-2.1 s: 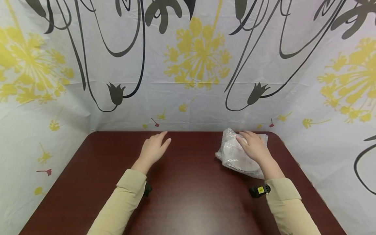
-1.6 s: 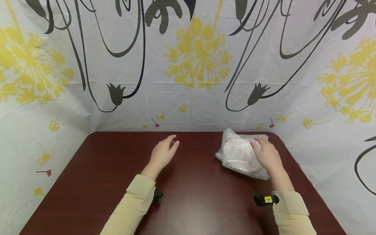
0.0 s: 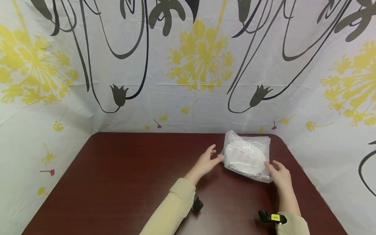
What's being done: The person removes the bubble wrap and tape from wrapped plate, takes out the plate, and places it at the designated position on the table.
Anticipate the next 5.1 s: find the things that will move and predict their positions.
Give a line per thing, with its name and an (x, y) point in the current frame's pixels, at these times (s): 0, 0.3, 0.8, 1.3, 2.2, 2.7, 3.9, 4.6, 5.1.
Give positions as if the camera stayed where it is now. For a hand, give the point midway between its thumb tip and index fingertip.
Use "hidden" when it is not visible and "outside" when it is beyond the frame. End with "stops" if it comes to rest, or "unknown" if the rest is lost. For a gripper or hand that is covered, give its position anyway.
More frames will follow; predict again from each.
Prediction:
clear bubble wrap sheet: (246, 157) (246, 157) (246, 157) (246, 157) (247, 154) (245, 151) (243, 148) (232, 146) (219, 152)
white plate with red characters: (246, 156) (246, 156) (246, 157) (246, 157) (246, 154) (245, 152) (240, 147) (229, 146) (217, 151)
left hand: (222, 150) (225, 151) (229, 152) (230, 152) (231, 152) (229, 149) (223, 147) (212, 146) (199, 151)
right hand: (275, 161) (273, 162) (271, 163) (271, 163) (271, 160) (271, 155) (268, 151) (258, 151) (244, 157)

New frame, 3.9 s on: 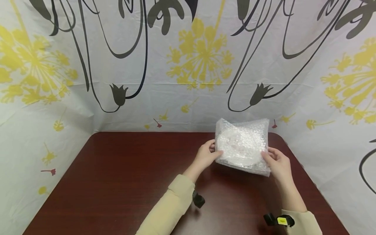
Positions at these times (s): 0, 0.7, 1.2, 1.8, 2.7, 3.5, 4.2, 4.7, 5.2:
clear bubble wrap sheet: (242, 147) (231, 145) (218, 151) (204, 162) (195, 172) (191, 175) stops
white plate with red characters: (240, 146) (229, 145) (217, 150) (203, 161) (194, 172) (191, 176) (189, 175) stops
left hand: (223, 146) (211, 145) (199, 150) (185, 161) (178, 172) (174, 173) (177, 174) stops
right hand: (268, 150) (258, 150) (244, 156) (228, 166) (219, 176) (215, 177) (215, 177) stops

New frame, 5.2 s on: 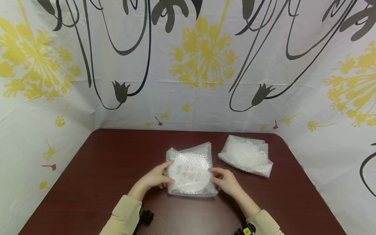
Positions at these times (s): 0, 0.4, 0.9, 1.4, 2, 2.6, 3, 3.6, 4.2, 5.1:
clear bubble wrap sheet: (190, 172) (190, 172) (190, 172) (190, 172) (190, 172) (189, 172) (190, 171) (189, 171) (187, 169) (178, 168)
left hand: (178, 171) (178, 171) (178, 171) (178, 171) (177, 171) (176, 172) (174, 177) (174, 172) (169, 170) (152, 166)

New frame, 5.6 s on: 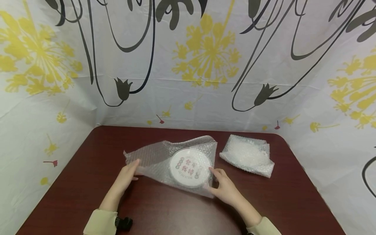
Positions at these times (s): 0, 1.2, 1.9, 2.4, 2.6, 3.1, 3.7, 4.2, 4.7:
clear bubble wrap sheet: (178, 166) (178, 166) (179, 173) (180, 175) stops
left hand: (143, 160) (136, 164) (134, 164) (138, 168) (139, 171) (143, 176) (145, 180) (154, 181) (165, 176)
right hand: (210, 177) (222, 177) (229, 174) (226, 178) (227, 179) (227, 181) (223, 183) (221, 187) (220, 188)

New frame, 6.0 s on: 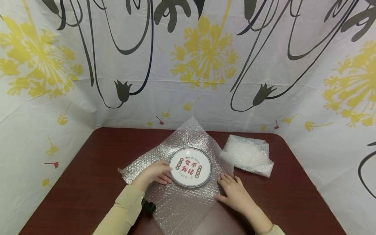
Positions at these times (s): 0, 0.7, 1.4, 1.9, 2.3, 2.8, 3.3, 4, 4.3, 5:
white plate with red characters: (190, 168) (191, 168) (190, 166) (187, 164) (184, 160) (178, 155) (166, 148) (148, 142) (142, 142) (131, 142)
left hand: (175, 168) (174, 168) (174, 168) (172, 166) (168, 163) (161, 158) (150, 154) (135, 152) (129, 152) (121, 154)

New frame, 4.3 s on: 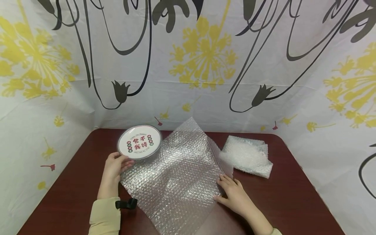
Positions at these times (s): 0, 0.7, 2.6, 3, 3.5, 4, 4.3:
white plate with red characters: (140, 143) (129, 143) (118, 151) stops
left hand: (127, 154) (119, 155) (111, 164) stops

